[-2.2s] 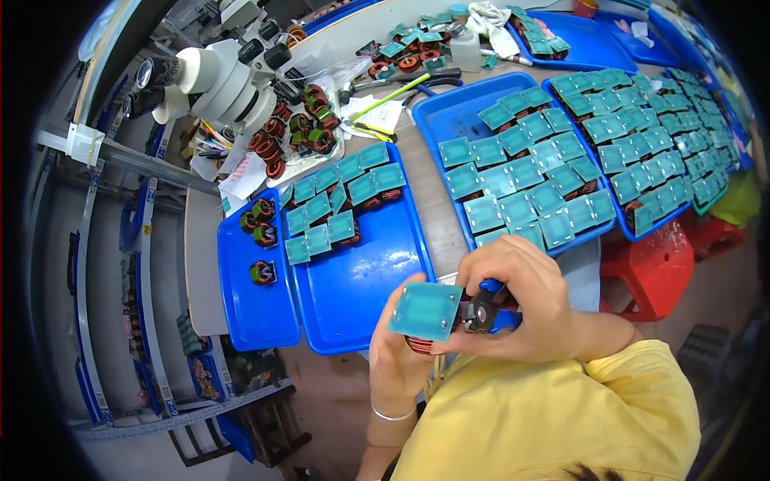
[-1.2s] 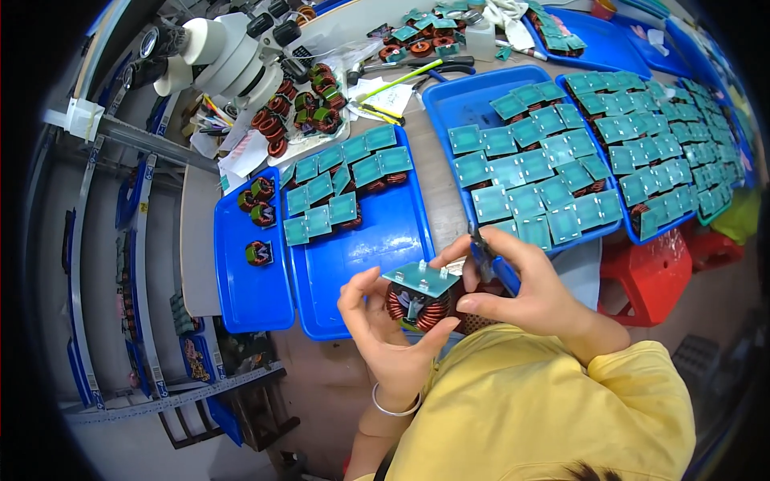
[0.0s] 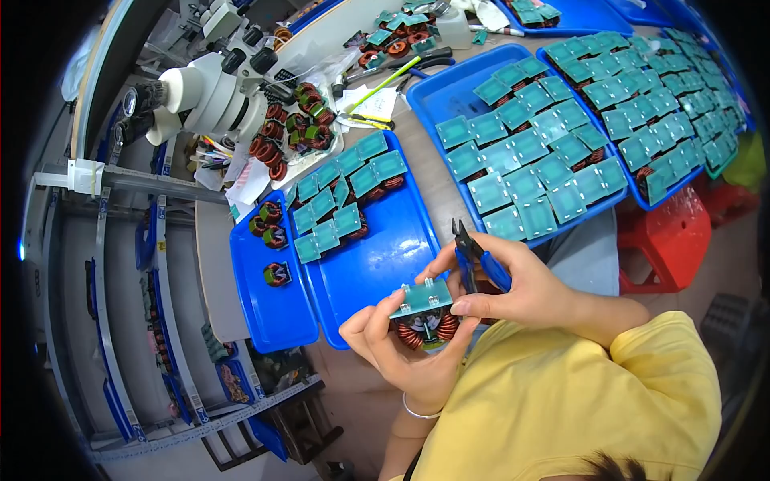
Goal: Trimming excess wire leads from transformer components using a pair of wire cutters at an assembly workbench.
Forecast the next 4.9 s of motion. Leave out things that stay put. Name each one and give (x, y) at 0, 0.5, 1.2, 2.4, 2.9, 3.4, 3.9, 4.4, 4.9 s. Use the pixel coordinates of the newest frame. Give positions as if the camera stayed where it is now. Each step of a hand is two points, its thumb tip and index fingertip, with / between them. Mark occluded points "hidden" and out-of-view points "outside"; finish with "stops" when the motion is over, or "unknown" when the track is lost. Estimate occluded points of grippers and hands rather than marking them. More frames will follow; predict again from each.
blue-handled wire cutters: (473, 256) (479, 241) (477, 242) (442, 372) (445, 357) (446, 358) (447, 362) (438, 357) (439, 364)
copper coil transformer with teal board: (423, 310) (435, 307) (436, 307) (273, 159) (292, 160) (290, 158) (296, 152) stops
copper coil transformer with green tape: hidden hidden hidden hidden hidden (335, 109) (355, 95) (337, 92) (351, 92)
left hand: (480, 314)/(399, 294) (473, 330)/(397, 294) (478, 330)/(407, 298) (288, 149)/(269, 152) (307, 162)/(287, 160) (299, 151)/(282, 152) (351, 103)/(349, 87) (351, 96)/(334, 90) (354, 96)/(341, 81)
right hand: (452, 316)/(436, 272) (453, 317)/(444, 263) (453, 313)/(444, 264) (450, 389)/(438, 392) (449, 374)/(441, 379) (450, 373)/(442, 377) (450, 379)/(431, 384) (447, 375)/(426, 377) (448, 382)/(430, 380)

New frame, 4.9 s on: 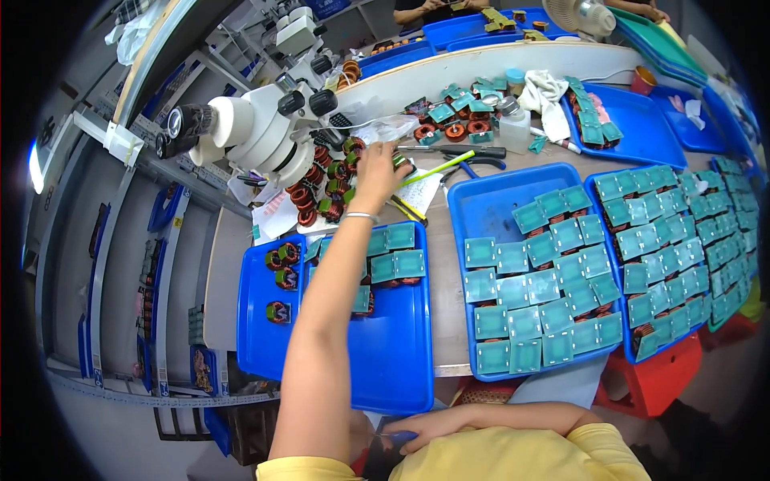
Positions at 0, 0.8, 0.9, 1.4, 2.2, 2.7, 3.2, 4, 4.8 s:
blue-handled wire cutters: (399, 438) (448, 429) (453, 398) (456, 372) (468, 440) (515, 393) (469, 437) (495, 442) (511, 441)
copper coil transformer with teal board: (362, 299) (368, 309) (370, 319) (396, 387) (402, 408) (399, 402) (409, 422) (435, 431) (449, 464)
left hand: (401, 167)/(393, 148) (373, 319)/(369, 298) (377, 328)/(365, 303) (394, 411)/(366, 359) (412, 444)/(394, 375) (375, 416)/(407, 364) (441, 453)/(403, 381) (473, 462)/(428, 394) outside/(457, 438)
right hand: (402, 455)/(388, 447) (439, 444)/(426, 430) (442, 417)/(432, 399) (422, 405)/(423, 366) (417, 439)/(427, 410) (506, 424)/(493, 383) (462, 461)/(484, 414) (487, 462)/(510, 425) (503, 454)/(531, 426)

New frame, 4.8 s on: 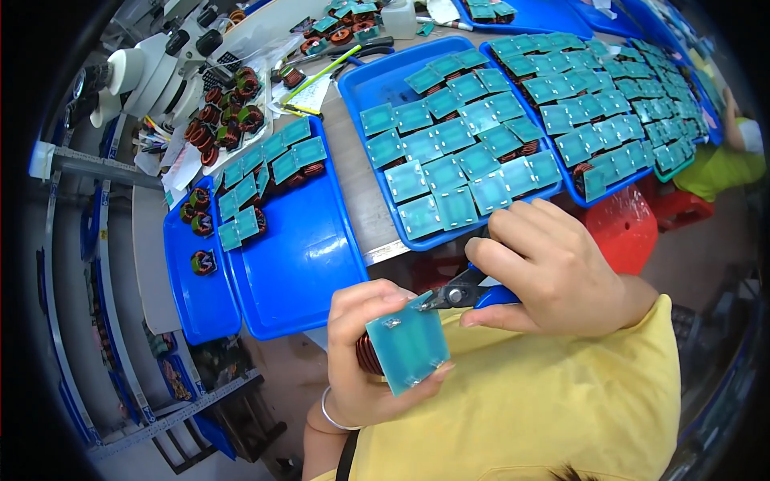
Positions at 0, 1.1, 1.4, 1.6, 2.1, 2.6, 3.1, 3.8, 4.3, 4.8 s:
blue-handled wire cutters: (472, 292) (573, 316) (573, 310) (572, 308) (567, 340) (558, 337) (584, 334) (395, 91) (398, 90) (395, 140)
copper coil transformer with teal board: (404, 344) (566, 342) (572, 332) (572, 328) (567, 319) (560, 311) (572, 297) (381, 90) (402, 95) (378, 89)
copper coil transformer with teal board: (248, 222) (248, 222) (248, 222) (248, 222) (248, 222) (248, 222) (248, 222) (248, 222) (256, 230) (297, 249)
left hand: (457, 367)/(396, 297) (541, 361)/(566, 296) (541, 355)/(572, 293) (542, 356)/(570, 289) unknown
right hand: (469, 316)/(488, 263) (553, 342)/(589, 298) (555, 335)/(587, 295) (554, 334)/(580, 297) (551, 366)/(581, 322) (543, 362)/(575, 323) (564, 363)/(582, 326) (407, 114)/(375, 75) (423, 97)/(393, 86) (376, 177)/(354, 143)

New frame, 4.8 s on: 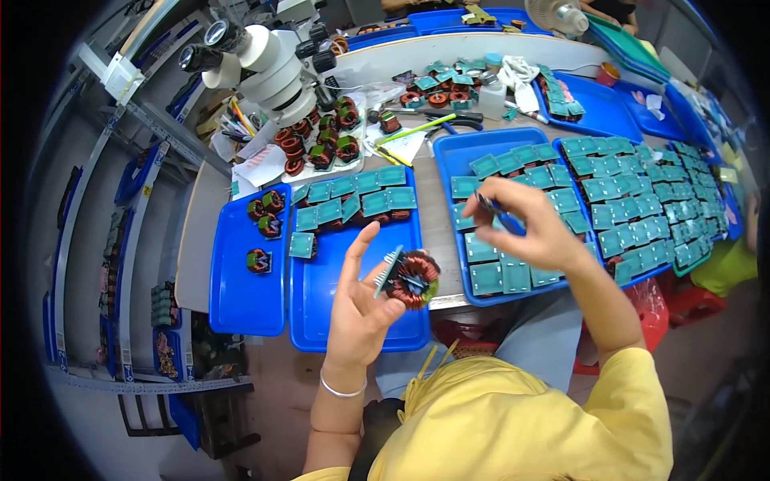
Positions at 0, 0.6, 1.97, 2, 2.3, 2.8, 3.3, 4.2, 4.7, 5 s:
blue-handled wire cutters: (499, 214) (515, 281) (516, 270) (518, 275) (499, 284) (496, 288) (509, 287) (525, 292) (496, 311) (447, 216)
copper coil transformer with teal board: (407, 277) (458, 305) (452, 311) (449, 310) (445, 314) (446, 319) (448, 311) (454, 314) (444, 301) (411, 212)
left hand: (406, 302)/(374, 226) (452, 342)/(431, 267) (456, 343)/(430, 289) (460, 343)/(423, 289) (475, 343)/(410, 301) (479, 349)/(409, 302) (436, 331)/(415, 283) (414, 317)/(444, 279) (417, 309)/(432, 270) (367, 276)/(350, 241)
right hand: (479, 238)/(468, 207) (476, 322)/(471, 273) (485, 297)/(484, 270) (485, 300)/(484, 272) (471, 320)/(469, 287) (469, 322)/(466, 291) (472, 319)/(474, 283) (479, 318)/(490, 279) (460, 339)/(480, 289) (425, 233)/(426, 193)

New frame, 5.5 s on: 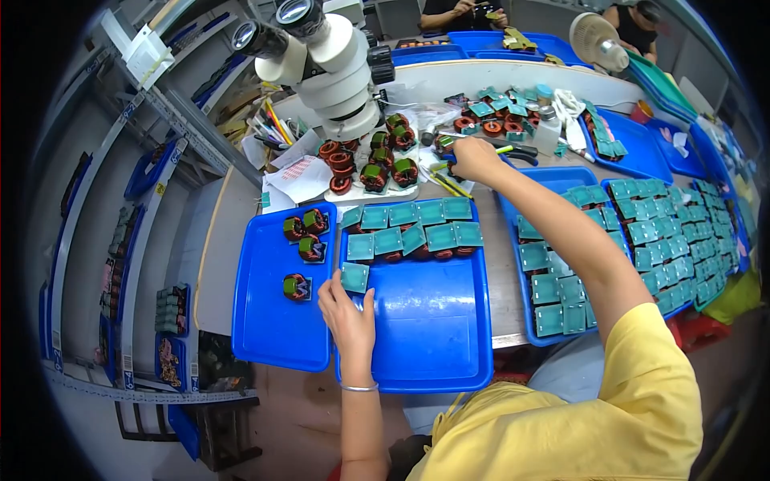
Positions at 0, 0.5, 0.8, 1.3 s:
blue-handled wire cutters: (450, 158) (452, 173) (517, 285) (584, 345)
copper coil transformer with teal board: (444, 146) (451, 157) (456, 167) (456, 167)
copper coil transformer with teal board: (355, 278) (363, 290) (454, 333) (541, 385)
left hand: (370, 293)/(338, 272) (378, 298)/(348, 277) (458, 340)/(405, 290) (535, 400)/(507, 313)
right hand: (456, 168)/(462, 158) (449, 187)/(453, 177) (499, 318)/(489, 281) (560, 397)/(542, 332)

